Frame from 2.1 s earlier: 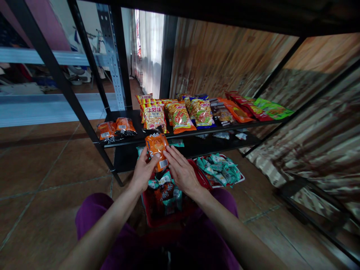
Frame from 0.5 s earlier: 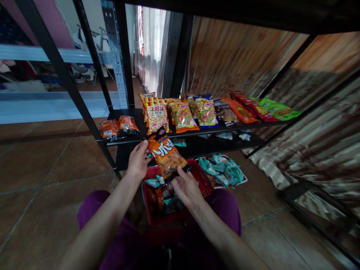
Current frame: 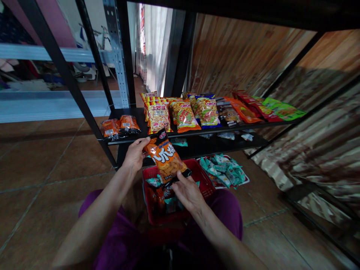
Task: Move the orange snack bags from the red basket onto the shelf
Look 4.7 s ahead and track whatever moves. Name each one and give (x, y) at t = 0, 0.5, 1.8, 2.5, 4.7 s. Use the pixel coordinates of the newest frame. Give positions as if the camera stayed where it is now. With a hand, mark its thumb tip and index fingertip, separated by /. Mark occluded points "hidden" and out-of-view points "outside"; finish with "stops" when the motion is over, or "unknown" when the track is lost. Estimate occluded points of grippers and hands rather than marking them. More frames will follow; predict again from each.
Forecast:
orange snack bag with black ends: (165, 157) (163, 162) (162, 154) (147, 138) (131, 94)
left hand: (152, 138)/(148, 141) (152, 136)/(147, 140) (152, 133)/(152, 136) (145, 144)/(147, 141) (135, 100)/(133, 98)
right hand: (177, 172)/(179, 171) (172, 179)/(174, 181) (168, 173)/(172, 175) (153, 157)/(156, 159) (134, 100)/(133, 94)

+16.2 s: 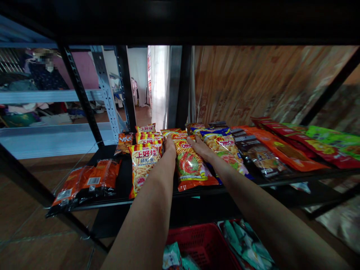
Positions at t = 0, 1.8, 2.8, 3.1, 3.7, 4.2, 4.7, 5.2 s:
orange snack bag with black ends: (101, 178) (101, 178) (99, 173) (92, 181) (91, 211) (103, 249) (113, 265) (108, 269)
left hand: (171, 132)/(175, 137) (157, 163)/(161, 153) (89, 184)/(94, 172) (73, 166)/(86, 168) (76, 178)/(77, 183) (82, 199)/(82, 201) (95, 199)/(88, 207) (93, 207)/(80, 213)
right hand: (187, 137)/(193, 135) (151, 132)/(148, 121) unknown

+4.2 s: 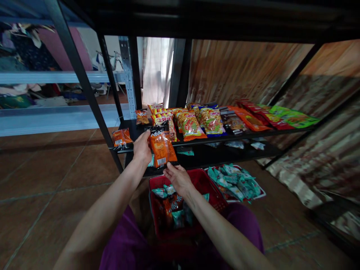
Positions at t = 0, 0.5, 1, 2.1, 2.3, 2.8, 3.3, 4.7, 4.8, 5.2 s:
orange snack bag with black ends: (162, 149) (169, 151) (167, 153) (170, 157) (172, 157) (176, 156) (177, 155) (178, 151) (178, 152) (182, 150)
left hand: (150, 130)/(149, 132) (156, 131)/(153, 134) (150, 138)/(147, 139) (161, 133)/(159, 131) (162, 132)/(159, 131) (166, 130)/(162, 133) (162, 139)/(159, 139) (161, 137)/(162, 131) unknown
right hand: (168, 163)/(172, 167) (177, 166)/(179, 170) (174, 171)/(178, 165) (182, 171)/(182, 168) (186, 169)/(187, 172) (194, 166)/(192, 164) (194, 162)/(194, 163) (198, 172)/(193, 170) (197, 172)/(195, 170) (198, 167)/(201, 164)

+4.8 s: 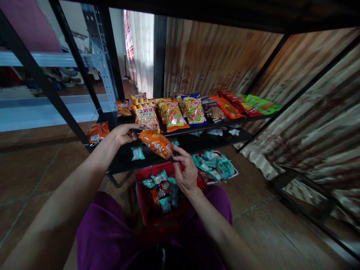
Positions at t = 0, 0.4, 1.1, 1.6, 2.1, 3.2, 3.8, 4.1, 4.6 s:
orange snack bag with black ends: (157, 143) (161, 140) (156, 145) (156, 149) (156, 151) (162, 146) (165, 145) (162, 142) (159, 144)
right hand: (176, 162)/(173, 160) (177, 156)/(180, 154) (174, 160)/(175, 159) (171, 166)/(172, 165) (171, 166)/(172, 164) (174, 162)/(179, 166) (174, 160)/(179, 165) (170, 158)/(175, 161) (165, 158)/(168, 161)

